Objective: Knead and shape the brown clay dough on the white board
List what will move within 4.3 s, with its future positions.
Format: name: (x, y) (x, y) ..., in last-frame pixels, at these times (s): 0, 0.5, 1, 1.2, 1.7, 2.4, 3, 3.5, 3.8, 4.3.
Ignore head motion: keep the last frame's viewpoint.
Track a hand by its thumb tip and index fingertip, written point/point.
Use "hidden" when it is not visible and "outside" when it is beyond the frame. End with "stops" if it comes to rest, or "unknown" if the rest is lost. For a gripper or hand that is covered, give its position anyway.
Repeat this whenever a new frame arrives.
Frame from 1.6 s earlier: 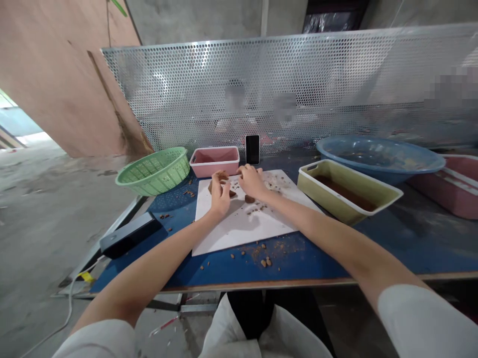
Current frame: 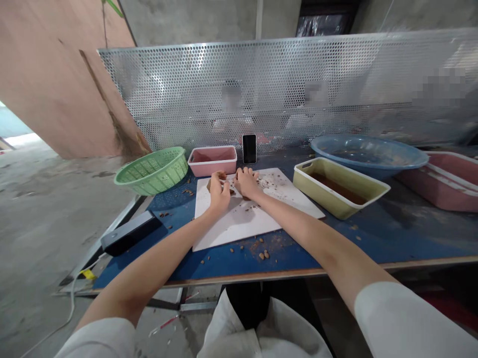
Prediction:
right hand: (236, 176)/(237, 175) (254, 186)/(251, 189) (255, 204)/(254, 206) (256, 205)/(253, 206) (253, 196)/(250, 193) (253, 194)/(250, 190) (263, 183)/(259, 181) (261, 187)/(261, 187) (258, 189)/(262, 193) (255, 204)/(243, 197)

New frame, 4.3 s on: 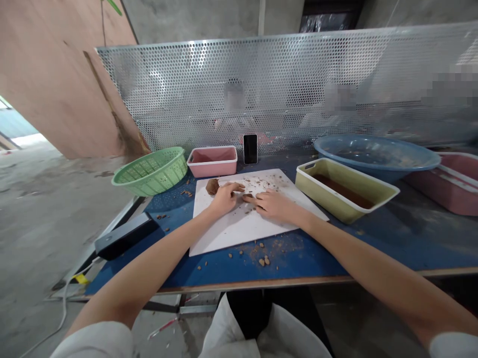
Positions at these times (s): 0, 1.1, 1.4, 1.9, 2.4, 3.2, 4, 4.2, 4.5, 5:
left hand: (232, 196)/(244, 190) (234, 199)/(245, 189) (233, 199)/(245, 189) (233, 198)/(245, 190) (237, 200)/(240, 197) (248, 205)/(246, 204) (244, 200)/(243, 193) (239, 193)/(242, 184) (238, 187)/(244, 185) (246, 185)/(242, 196)
right hand: (255, 207)/(243, 199) (251, 206)/(243, 202) (253, 202)/(243, 194) (254, 201)/(247, 192) (255, 201)/(249, 195) (254, 204)/(254, 207) (258, 198)/(257, 196) (257, 195)/(255, 190) (239, 191)/(241, 185) (242, 197)/(243, 189)

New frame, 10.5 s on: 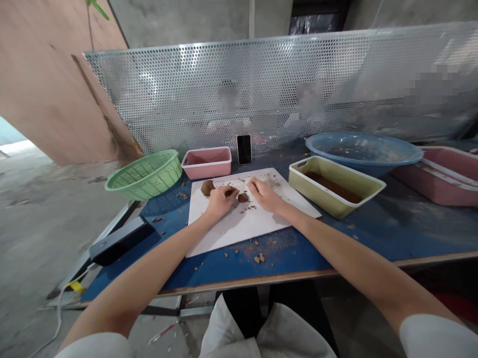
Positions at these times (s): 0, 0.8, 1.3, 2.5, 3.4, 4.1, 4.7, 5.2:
right hand: (247, 184)/(250, 191) (239, 198)/(246, 201) (244, 189)/(247, 196) (245, 191)/(246, 193) (244, 191)/(246, 189) (245, 188)/(249, 193) (244, 189)/(242, 187) (242, 192)/(241, 190)

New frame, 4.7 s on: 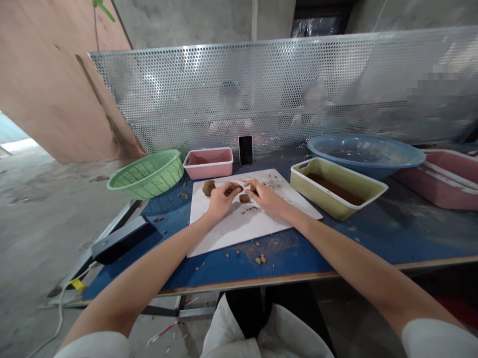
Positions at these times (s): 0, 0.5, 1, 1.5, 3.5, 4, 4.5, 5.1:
soft brown clay piece: (233, 189) (233, 190) (233, 190) (232, 191) hidden hidden (273, 165) (245, 182)
left hand: (240, 189)/(240, 189) (243, 191)/(241, 190) (243, 191)/(240, 191) (237, 191)/(238, 194) (237, 156)/(255, 152) (248, 150)/(256, 137) (270, 165)/(264, 142) (244, 169)/(242, 176)

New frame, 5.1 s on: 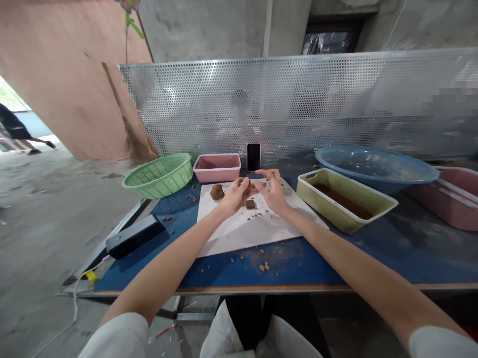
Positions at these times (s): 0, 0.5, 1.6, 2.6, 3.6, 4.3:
soft brown clay piece: (252, 188) (257, 197) (255, 194) (255, 195) (255, 194) (258, 192)
left hand: (252, 176)/(250, 182) (255, 188)/(257, 194) (254, 190)/(252, 193) (254, 189)/(253, 192) (254, 191)/(253, 196) (254, 188)/(255, 191)
right hand: (258, 179)/(257, 171) (250, 198)/(249, 190) (251, 195)/(251, 190) (252, 196)/(250, 190) (251, 198)/(249, 191) (255, 194)/(253, 188)

